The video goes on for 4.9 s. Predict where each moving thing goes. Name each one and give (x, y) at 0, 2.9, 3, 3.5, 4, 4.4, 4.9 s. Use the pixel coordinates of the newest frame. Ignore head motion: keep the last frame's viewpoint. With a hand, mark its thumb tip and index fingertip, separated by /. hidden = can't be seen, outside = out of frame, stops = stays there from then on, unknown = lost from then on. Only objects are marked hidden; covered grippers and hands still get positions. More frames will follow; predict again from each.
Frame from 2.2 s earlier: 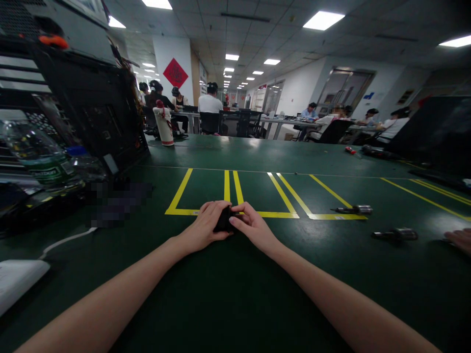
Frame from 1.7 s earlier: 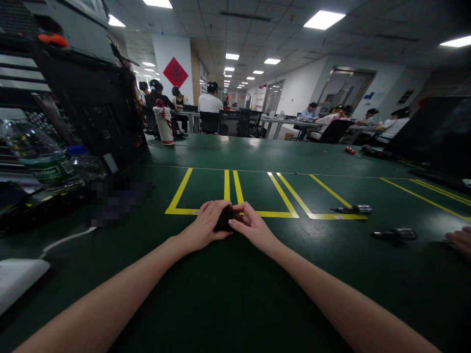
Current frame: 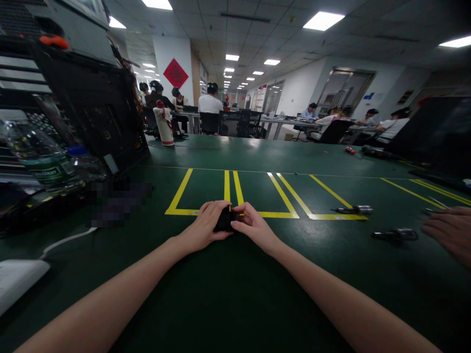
black computer mouse: (225, 221) (86, 314) (139, 270) (225, 217) stops
left hand: (231, 233)/(235, 208) (117, 310)/(123, 261) (147, 287)/(151, 243) (233, 231)/(233, 203) (229, 233)/(236, 208) stops
right hand: (234, 222)/(233, 213) (80, 330)/(97, 289) (140, 279)/(143, 253) (233, 219)/(229, 206) (233, 223)/(232, 213) (232, 219)/(228, 212) (231, 223)/(228, 213)

